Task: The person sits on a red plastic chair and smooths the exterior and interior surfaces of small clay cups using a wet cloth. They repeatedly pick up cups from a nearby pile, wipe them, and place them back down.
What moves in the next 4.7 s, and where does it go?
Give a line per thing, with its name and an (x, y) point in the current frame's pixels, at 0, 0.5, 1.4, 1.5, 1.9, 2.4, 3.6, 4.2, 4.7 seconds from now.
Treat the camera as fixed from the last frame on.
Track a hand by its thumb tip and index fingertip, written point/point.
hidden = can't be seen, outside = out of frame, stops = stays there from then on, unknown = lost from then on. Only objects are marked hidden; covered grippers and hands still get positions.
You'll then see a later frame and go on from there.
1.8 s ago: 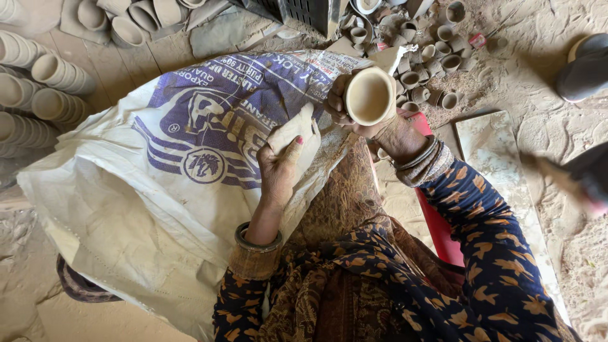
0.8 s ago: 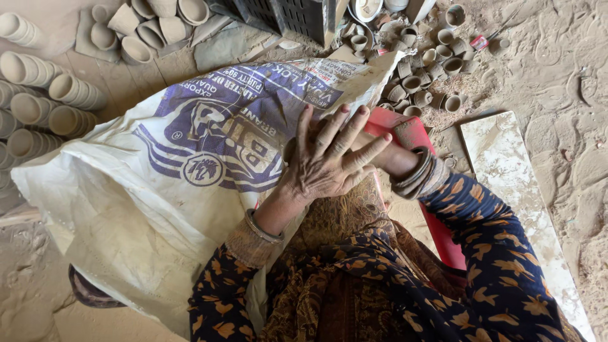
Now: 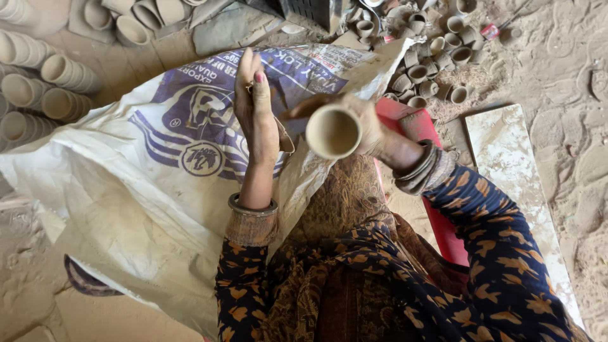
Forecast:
small clay cup: (333, 131) (321, 133) (355, 70) (354, 69) (350, 68) (362, 66) (377, 56) (370, 62) (366, 70)
beige smoothing cloth: (283, 136) (283, 133) (305, 64) (304, 61) (305, 65) (308, 64) (323, 51) (320, 59) (317, 70)
white sack with purple print: (182, 176) (182, 176) (225, 174) (230, 175) (242, 181) (242, 187) (212, 195) (218, 200) (206, 203)
left hand: (252, 77)/(244, 51) (242, 95)/(259, 71) (222, 114)/(215, 128) (222, 119)/(217, 133) (233, 133)/(229, 140) (228, 126)/(227, 133) (339, 198)/(326, 181) (119, 161)/(75, 131) (25, 220)/outside
right hand: (350, 153)/(326, 127) (318, 122)/(318, 117) (372, 41)/(341, 46) (372, 41)/(341, 49) (369, 37)/(338, 42) (385, 36)/(351, 40) (401, 29)/(361, 31) (393, 30)/(357, 36) (389, 35)/(361, 37)

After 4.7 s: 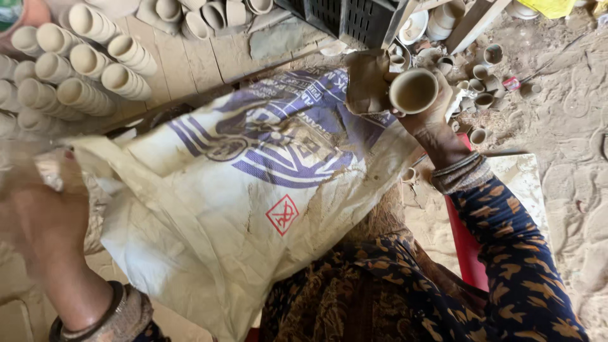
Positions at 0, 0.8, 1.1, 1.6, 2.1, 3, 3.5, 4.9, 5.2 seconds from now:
small clay cup: (414, 91) (427, 77) (431, 70) (430, 76) (427, 74) (425, 82) (430, 99) (426, 86) (427, 89)
beige smoothing cloth: (368, 83) (380, 60) (386, 56) (382, 58) (380, 59) (375, 71) (377, 84) (373, 73) (371, 74)
white sack with purple print: (237, 185) (223, 159) (223, 162) (209, 163) (213, 168) (225, 179) (247, 192) (251, 187) (243, 174)
left hand: (77, 158)/(38, 149) (327, 200)/(351, 187) (331, 232)/(332, 230) (375, 178)/(381, 177) (389, 225)/(406, 225) (337, 157)/(345, 149) (236, 90)/(236, 89) (285, 112)/(282, 109) (277, 99)/(271, 93)
right hand: (444, 64)/(417, 61) (462, 55)/(420, 52) (461, 50)/(423, 50) (461, 55)/(424, 50) (460, 50)/(423, 47) (456, 58)/(419, 57) (454, 74)/(416, 78) (460, 64)/(418, 62) (458, 69)/(420, 66)

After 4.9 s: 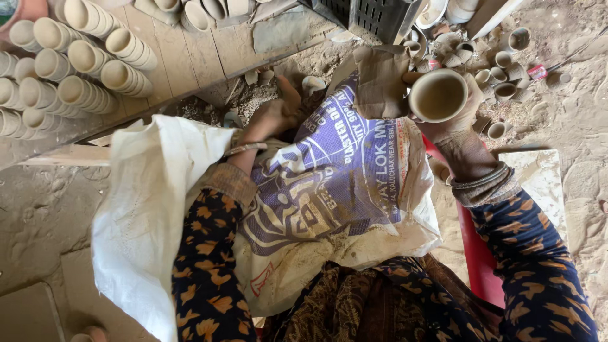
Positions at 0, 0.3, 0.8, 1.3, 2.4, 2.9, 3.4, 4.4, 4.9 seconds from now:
small clay cup: (438, 96) (438, 99) (438, 104) (438, 106) (437, 105) (437, 103) (425, 112) (410, 134) (387, 144)
beige smoothing cloth: (382, 83) (380, 85) (380, 89) (378, 93) (376, 91) (380, 91) (356, 105) (337, 106) (366, 141)
white sack with purple print: (261, 207) (253, 199) (253, 199) (245, 204) (242, 218) (260, 197) (231, 205) stops
left hand: (293, 121)/(290, 118) (285, 108)/(279, 100) (224, 29)/(220, 27) (264, 70)/(267, 83) (308, 76)/(308, 71) (253, 88)/(253, 82) (315, 68)/(322, 63) (331, 116)/(323, 78) (364, 113)/(334, 75)
right hand: (473, 73)/(429, 72) (471, 78)/(431, 77) (466, 83)/(427, 80) (468, 80)/(425, 79) (473, 77)/(421, 80) (465, 74)/(423, 82) (444, 83)/(394, 106) (413, 95)/(384, 142) (386, 111)/(367, 111)

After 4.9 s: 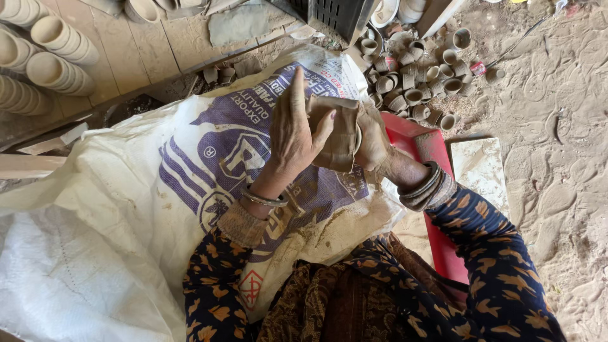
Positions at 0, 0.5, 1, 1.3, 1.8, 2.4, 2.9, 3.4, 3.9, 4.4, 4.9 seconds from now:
small clay cup: (355, 138) (356, 145) (349, 148) (344, 149) (349, 152) (349, 152) (350, 152) (346, 154) (349, 153) (348, 144) (346, 133)
beige smoothing cloth: (335, 135) (348, 154) (349, 172) (327, 151) (333, 155) (338, 157) (342, 159) (329, 165) (336, 163) (318, 149) (298, 134)
left hand: (332, 107)/(299, 68) (349, 133)/(345, 118) (370, 185)/(370, 138) (329, 122)/(341, 104) (344, 132)/(343, 90) (349, 141)/(335, 92) (335, 127)/(335, 105) (326, 121)/(340, 102) (338, 123)/(344, 94) (367, 166)/(357, 124) (265, 116)/(298, 91)
right hand: (353, 105)/(333, 105) (345, 122)/(338, 125) (342, 143)/(335, 128) (341, 149)/(338, 127) (341, 151)/(334, 143) (347, 131)/(338, 136) (347, 145)/(342, 140) (344, 151)/(340, 131) (339, 145)/(339, 141) (352, 148)/(339, 153) (338, 148)/(344, 113)

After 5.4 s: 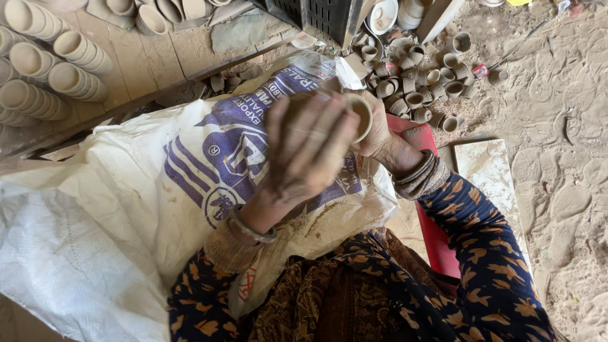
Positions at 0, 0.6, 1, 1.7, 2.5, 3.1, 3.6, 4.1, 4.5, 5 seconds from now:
small clay cup: (355, 117) (346, 123) (344, 126) (330, 125) (337, 134) (340, 131) (342, 147) (342, 156) (338, 153) (332, 158)
beige smoothing cloth: (313, 138) (341, 149) (338, 146) (323, 135) (326, 137) (316, 137) (326, 149) (338, 169) (329, 159) (322, 163)
left hand: (332, 128)/(334, 107) (337, 139)/(338, 137) (338, 139)/(343, 132) (331, 129)/(331, 124) (339, 139)/(335, 140) (327, 144)/(332, 143) (332, 149)/(334, 148) (330, 146)/(332, 144) (330, 159)/(335, 155) (323, 163)/(328, 160)
right hand: (358, 84)/(336, 95) (346, 102)/(327, 109) (358, 102)/(328, 112) (333, 115)/(328, 90) (336, 106)/(336, 129) (343, 136)/(333, 107) (352, 138)/(329, 124) (342, 133)/(322, 141) (345, 142)/(328, 131) (327, 143)/(317, 137)

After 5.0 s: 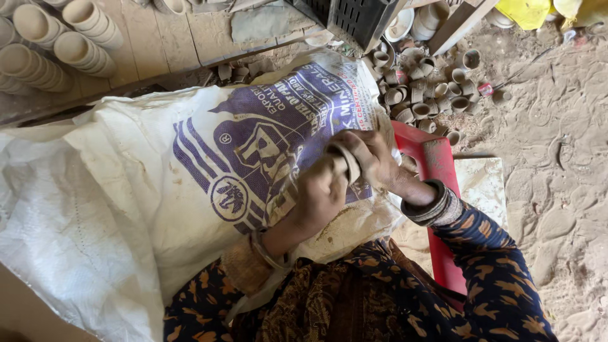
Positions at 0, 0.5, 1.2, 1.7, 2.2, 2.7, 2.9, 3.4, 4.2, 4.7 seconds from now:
small clay cup: (346, 161) (339, 166) (374, 133) (333, 121) (370, 91) (390, 102) (388, 114) (370, 116) (372, 123) (371, 130)
beige smoothing cloth: (335, 165) (328, 171) (301, 134) (315, 129) (282, 114) (289, 116) (285, 120) (295, 133) (338, 147) (362, 166)
left hand: (337, 165)/(341, 163) (336, 155)/(334, 159) (300, 137)/(303, 125) (290, 121)/(306, 89) (276, 123)/(288, 97) (262, 128)/(277, 105) (260, 134)/(273, 110) (280, 142)/(290, 124) (337, 150)/(340, 136) (373, 155)/(378, 141)
right hand: (345, 145)/(331, 138) (334, 139)/(320, 153) (384, 100)/(356, 116) (340, 141)/(336, 131) (340, 119)/(345, 109) (408, 74)/(367, 88) (397, 76)/(366, 93) (389, 80)/(356, 97) (389, 92)/(355, 103) (383, 112)/(355, 112)

